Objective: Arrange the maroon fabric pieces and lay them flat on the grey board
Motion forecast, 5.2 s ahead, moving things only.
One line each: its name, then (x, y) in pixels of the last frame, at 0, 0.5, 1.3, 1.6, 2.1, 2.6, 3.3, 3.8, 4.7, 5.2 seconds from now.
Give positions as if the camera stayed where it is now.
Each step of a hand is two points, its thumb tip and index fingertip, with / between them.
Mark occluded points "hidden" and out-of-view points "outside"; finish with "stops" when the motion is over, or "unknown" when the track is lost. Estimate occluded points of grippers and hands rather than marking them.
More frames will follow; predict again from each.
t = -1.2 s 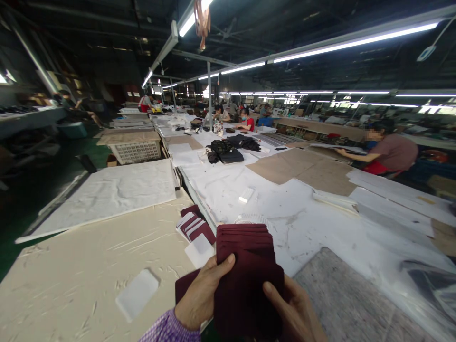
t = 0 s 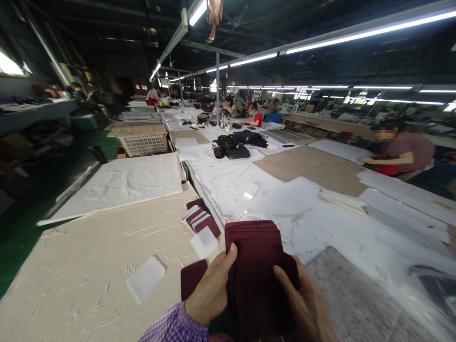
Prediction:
stack of maroon fabric pieces: (256, 277) (252, 279) (256, 275) (255, 275) (254, 274) (254, 273) (251, 277) (249, 280) (252, 278) (248, 275)
left hand: (235, 243)/(248, 244) (233, 239)/(243, 237) (247, 264)/(248, 245) (247, 257)/(250, 244) (247, 261)/(251, 245) (248, 260)/(252, 245) (245, 263)/(249, 249) unknown
right hand: (273, 265)/(271, 261) (284, 284)/(277, 288) (268, 261)/(262, 253) (268, 262)/(267, 256) (269, 257)/(267, 257) (266, 256)/(268, 257) (266, 263)/(262, 248) (261, 265)/(256, 250) (264, 262)/(260, 252) (266, 261)/(262, 248)

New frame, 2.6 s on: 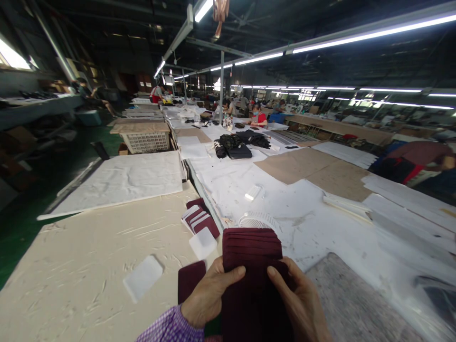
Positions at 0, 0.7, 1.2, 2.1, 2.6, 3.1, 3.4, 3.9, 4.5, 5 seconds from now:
right hand: (268, 267)/(269, 267) (267, 275)/(264, 258) (262, 277)/(257, 258) (266, 274)/(261, 261) (268, 274)/(263, 257) (259, 276)/(252, 259) (258, 278)/(250, 259) (260, 282)/(252, 264) (261, 272)/(253, 262) (269, 266)/(271, 245)

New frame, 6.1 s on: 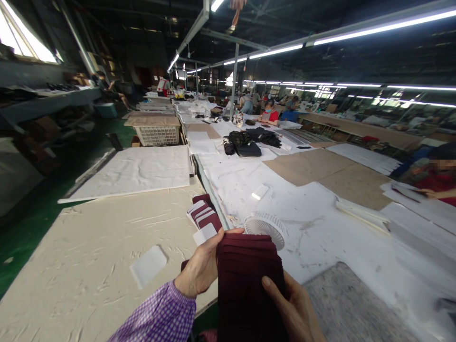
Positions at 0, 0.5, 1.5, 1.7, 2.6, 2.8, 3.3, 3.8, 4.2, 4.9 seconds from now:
stack of maroon fabric pieces: (250, 289) (248, 285) (248, 293) (248, 298) outside outside outside outside outside outside
left hand: (223, 229)/(240, 231) (241, 271)/(245, 250) (242, 281)/(249, 258) (240, 277)/(246, 255) (241, 276)/(243, 270) (257, 292)/(256, 288) (294, 336)/outside outside outside outside
right hand: (265, 273)/(257, 258) (266, 269)/(269, 250) (267, 260)/(266, 269) (277, 259)/(271, 249) outside outside outside outside outside outside

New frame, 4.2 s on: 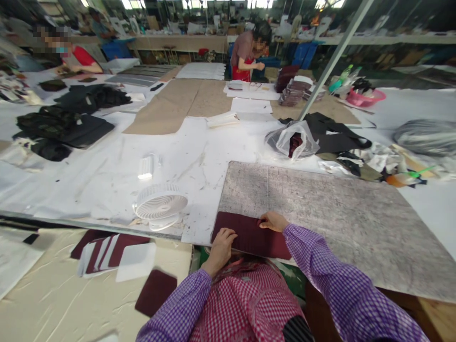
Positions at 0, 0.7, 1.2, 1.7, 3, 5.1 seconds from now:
small maroon fabric stack with rounded corners: (156, 293) (156, 293) (156, 293) (156, 293) (156, 293) (154, 267)
left hand: (233, 241)/(241, 237) (257, 246)/(265, 240) (249, 238)/(260, 232) (250, 242)/(264, 237) (248, 248)/(262, 242) (104, 295)/(105, 277)
right hand: (260, 225)/(262, 224) (272, 222)/(274, 220) (288, 233)/(288, 227) (289, 233)/(288, 228) (265, 231)/(262, 221) (207, 240)/(200, 225)

